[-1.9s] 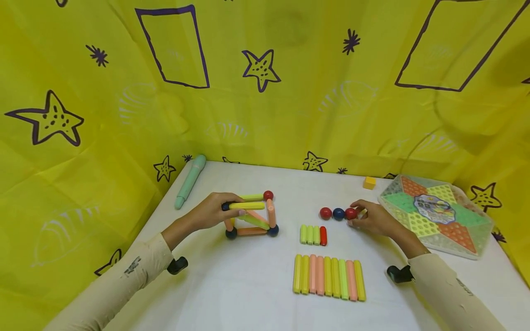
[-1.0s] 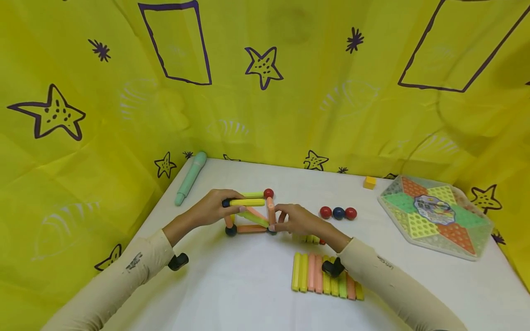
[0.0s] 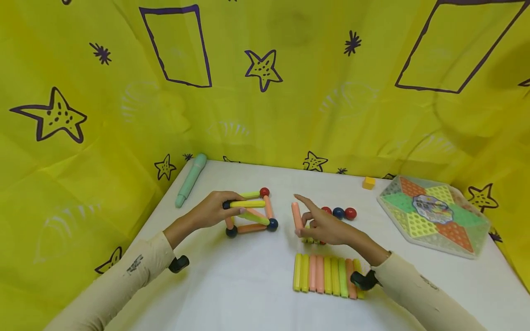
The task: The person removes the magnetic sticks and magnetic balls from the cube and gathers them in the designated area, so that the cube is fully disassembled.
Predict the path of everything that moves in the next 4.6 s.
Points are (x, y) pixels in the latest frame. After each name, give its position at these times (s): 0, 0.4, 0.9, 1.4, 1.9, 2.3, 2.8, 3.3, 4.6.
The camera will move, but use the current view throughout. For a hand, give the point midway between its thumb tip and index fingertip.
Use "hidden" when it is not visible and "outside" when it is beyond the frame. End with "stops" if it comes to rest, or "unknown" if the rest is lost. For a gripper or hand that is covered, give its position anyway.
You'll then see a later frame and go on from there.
long pink magnetic stick: (296, 216) (358, 261) (367, 280) (361, 288) stops
long yellow magnetic stick: (248, 204) (248, 204) (248, 204) (248, 204) (247, 201) (244, 202) (241, 201) (256, 199) (375, 279)
left hand: (250, 208) (249, 208) (250, 209) (249, 208) (243, 205) (230, 204) stops
right hand: (298, 216) (354, 250) (365, 264) (345, 234) (266, 203) (242, 205) (233, 209) (253, 206) (372, 263)

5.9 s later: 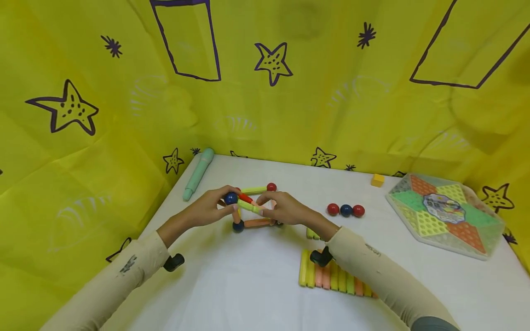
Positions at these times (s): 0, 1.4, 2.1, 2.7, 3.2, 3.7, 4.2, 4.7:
long light green magnetic stick: (259, 211) (266, 206) (269, 202) (276, 196) (316, 200) (401, 252) (410, 276) (403, 271)
right hand: (262, 211) (257, 213) (268, 210) (279, 208) (312, 203) (383, 243) (393, 265) (391, 253)

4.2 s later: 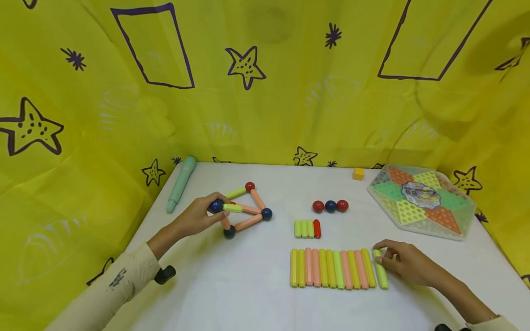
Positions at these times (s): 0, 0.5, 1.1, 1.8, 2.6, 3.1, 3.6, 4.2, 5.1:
long light green magnetic stick: (380, 268) (373, 259) stops
short light green magnetic stick: (233, 208) (233, 208) (233, 208) (229, 207) (233, 208) (254, 197) (317, 219) (329, 228) (324, 229)
right hand: (377, 256) (375, 244) (286, 209) (228, 208) (232, 210) (254, 197) (317, 221) (328, 231) (325, 231)

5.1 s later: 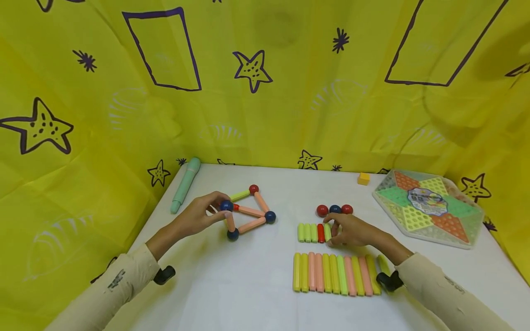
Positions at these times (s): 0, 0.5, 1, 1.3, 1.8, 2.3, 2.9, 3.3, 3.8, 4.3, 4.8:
magnetic stick-and-ball frame: (247, 211) (247, 212) (246, 212) (245, 213) (247, 211) (253, 216) (251, 218) (253, 223) stops
left hand: (234, 209) (233, 214) (235, 224) (236, 225) (238, 233) (238, 231) (240, 229) (239, 229) (240, 230) stops
right hand: (329, 235) (332, 233) (308, 216) (278, 215) (268, 219) (273, 231) (250, 206) (223, 210) (224, 208) (225, 207) (230, 211)

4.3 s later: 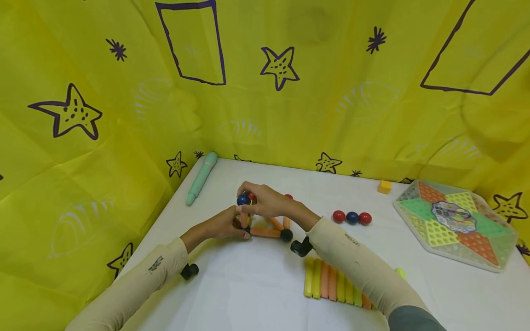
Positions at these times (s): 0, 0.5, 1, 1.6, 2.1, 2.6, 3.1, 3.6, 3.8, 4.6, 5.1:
dark blue magnetic ball: (243, 200) (245, 200) (248, 200) (250, 199) (255, 196) (279, 195) (364, 199) (380, 217) stops
right hand: (242, 205) (246, 210) (249, 210) (249, 210) (250, 208) (273, 202) (361, 202) (380, 220) (380, 221) (388, 216) (324, 206)

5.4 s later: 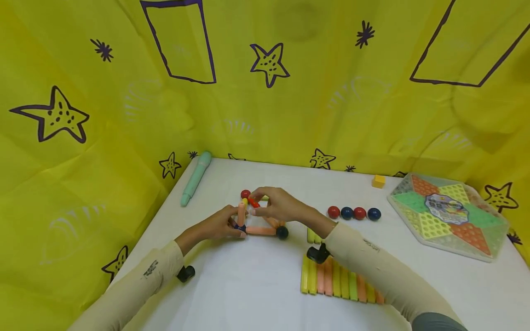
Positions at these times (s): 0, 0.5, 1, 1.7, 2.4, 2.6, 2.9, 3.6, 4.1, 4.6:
long pink magnetic stick: (242, 215) (240, 218) (241, 214) (344, 225) (423, 274) (416, 278) (410, 280) (407, 285) (407, 286) (403, 279)
left hand: (251, 229) (249, 233) (250, 234) (249, 208) (256, 198) (256, 197) (256, 197) (256, 194) (258, 193) (261, 201)
right hand: (255, 207) (241, 222) (243, 215) (342, 223) (418, 265) (414, 266) (407, 269) (401, 275) (405, 273) (375, 248)

